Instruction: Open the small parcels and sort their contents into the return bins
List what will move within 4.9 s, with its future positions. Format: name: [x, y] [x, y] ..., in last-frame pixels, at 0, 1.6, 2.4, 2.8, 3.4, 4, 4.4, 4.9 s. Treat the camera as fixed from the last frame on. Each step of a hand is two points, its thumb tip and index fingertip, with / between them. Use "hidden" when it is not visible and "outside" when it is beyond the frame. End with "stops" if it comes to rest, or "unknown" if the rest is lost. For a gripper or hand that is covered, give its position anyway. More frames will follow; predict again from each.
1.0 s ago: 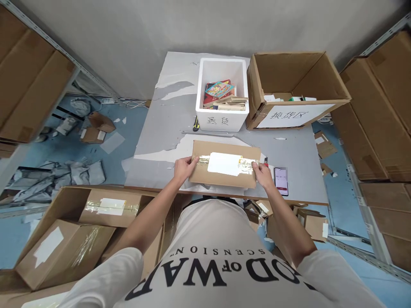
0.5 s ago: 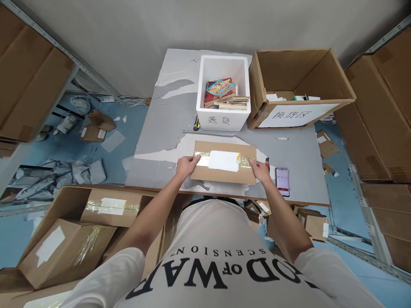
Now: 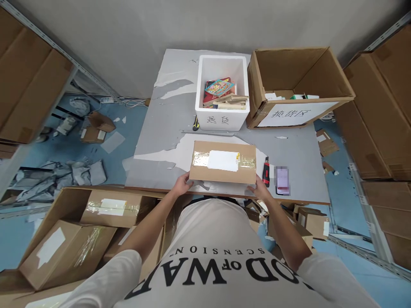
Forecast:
red and black utility knife: [266, 172] [266, 172] [266, 172] [266, 172] [269, 165] [273, 141] [200, 153] [205, 152]
left hand: [196, 180]/[197, 172] [196, 157]/[197, 159] [198, 167]/[198, 167] [198, 156]/[195, 165] [204, 160]/[195, 154] [210, 176]/[208, 164] [215, 179]/[209, 163] [214, 177]/[209, 164]

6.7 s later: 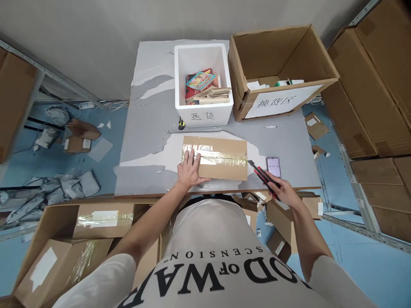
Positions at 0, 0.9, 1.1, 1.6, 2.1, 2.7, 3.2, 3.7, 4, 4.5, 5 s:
small taped cardboard parcel: [215, 158] [216, 159] [214, 159] [212, 153] [211, 158] [212, 157] [214, 158] [208, 155] [207, 157] stops
red and black utility knife: [264, 177] [271, 182] [255, 180] [255, 151] [236, 126] [241, 186] [244, 184] [243, 134] [239, 136] [253, 162] [254, 169]
left hand: [210, 177]/[199, 154] [200, 163]/[192, 147] [187, 144]/[185, 136] [177, 154]/[174, 149] [189, 186]/[186, 186] [198, 125]/[199, 122] [195, 127]/[197, 127] [175, 167]/[174, 164] [177, 173]/[176, 171] [204, 178]/[192, 155] [208, 179]/[194, 156]
right hand: [267, 182]/[264, 171] [270, 187]/[269, 182] [256, 181]/[255, 176] [254, 149]/[254, 149] [236, 126]/[236, 127] [244, 187]/[240, 184] [248, 184]/[244, 181] [243, 134]/[244, 135] [239, 136]/[240, 136] [254, 164]/[257, 154] [256, 174]/[255, 161]

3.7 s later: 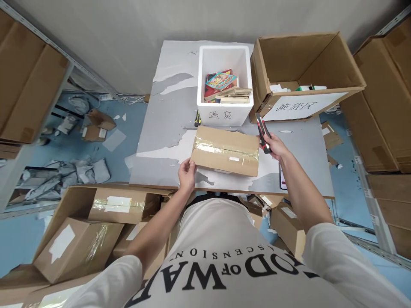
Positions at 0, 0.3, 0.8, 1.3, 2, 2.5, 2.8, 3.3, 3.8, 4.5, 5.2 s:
red and black utility knife: [263, 135] [260, 137] [272, 163] [272, 169] [281, 183] [267, 166] [263, 166] [258, 166] stops
left hand: [193, 161]/[192, 158] [194, 167]/[192, 165] [219, 174]/[210, 152] [223, 176]/[210, 152] [222, 177]/[211, 152] [220, 176]/[215, 159] [222, 182]/[219, 166] [222, 187]/[219, 167] unknown
right hand: [262, 135]/[262, 136] [258, 137]/[258, 138] [271, 166]/[273, 157] [272, 176]/[271, 163] [285, 189]/[280, 178] [263, 174]/[268, 167] [260, 174]/[267, 166] [234, 156]/[233, 142] [240, 144]/[235, 143] [199, 146]/[197, 140] [232, 134]/[226, 129]

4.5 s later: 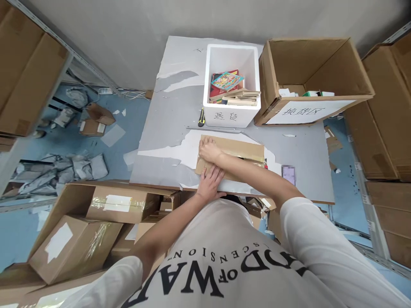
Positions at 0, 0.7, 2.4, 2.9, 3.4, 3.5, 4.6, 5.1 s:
crumpled white packing paper: hidden [233, 155] [233, 155] [233, 155] [233, 155] [233, 155] [228, 151] [150, 128]
left hand: [226, 195]/[224, 171] [219, 186]/[217, 161] [223, 168]/[223, 161] [215, 176]/[206, 149] [210, 184]/[199, 147] [210, 183]/[199, 147] [219, 148]/[217, 148] [155, 135]/[152, 129]
right hand: [205, 147]/[202, 141] [238, 137]/[233, 132] [230, 173]/[226, 167] [252, 179]/[261, 152] [256, 181]/[267, 153] [256, 180]/[267, 153] [242, 156]/[238, 154] [177, 137]/[162, 126]

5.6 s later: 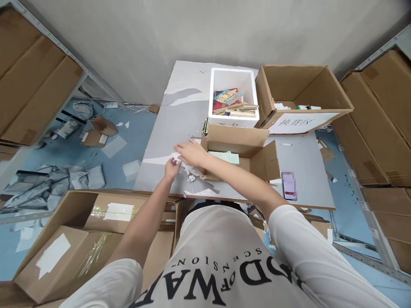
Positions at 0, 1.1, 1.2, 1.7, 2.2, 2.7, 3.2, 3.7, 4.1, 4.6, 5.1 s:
small taped cardboard parcel: [238, 158] [237, 154] [238, 153] [238, 142] [244, 146] [244, 142] stops
green and white product box: [223, 158] [225, 151] [222, 148] [274, 129] [244, 186] [239, 184] [240, 183] [243, 179] [240, 181] stops
left hand: [189, 161]/[187, 155] [217, 177]/[221, 170] [217, 175]/[221, 166] [218, 161]/[222, 152] [216, 169]/[224, 153] [234, 194]/[230, 169] [236, 195]/[236, 176] [237, 182]/[236, 172] [231, 190]/[236, 175] [238, 191]/[240, 176] [237, 192]/[236, 171]
right hand: [183, 156]/[179, 152] [217, 159]/[210, 150] [220, 155]/[214, 146] [265, 143]/[270, 120] [240, 193]/[240, 184] [238, 192]/[237, 180] [239, 167]/[241, 166] [242, 183]/[240, 178] [233, 185]/[240, 178] [241, 188]/[242, 179] [241, 188]/[241, 183]

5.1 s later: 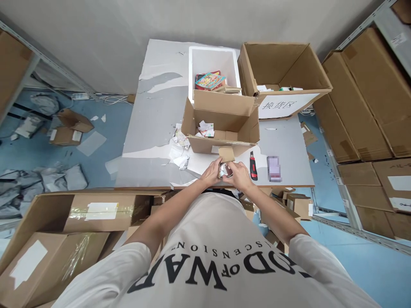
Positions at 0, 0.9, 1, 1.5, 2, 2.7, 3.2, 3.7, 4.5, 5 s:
green and white product box: [225, 169] [224, 171] [235, 171] [235, 171] [235, 171] [235, 171] [228, 170] [224, 170] [219, 168] [218, 168]
light blue thermos bottle: [225, 170] [236, 138] [236, 137] [236, 132] [240, 133] [233, 128] [237, 135] [240, 141] [230, 162] [224, 168]
left hand: [223, 179]/[221, 158] [223, 187]/[209, 155] [222, 177]/[207, 150] [227, 159]/[221, 151] [223, 152]/[233, 150] [219, 152]/[225, 149] [215, 153]/[235, 158] [223, 185]/[209, 158] [224, 179]/[215, 158] [224, 179]/[214, 160]
right hand: [225, 175]/[225, 170] [248, 117]/[252, 112] unknown

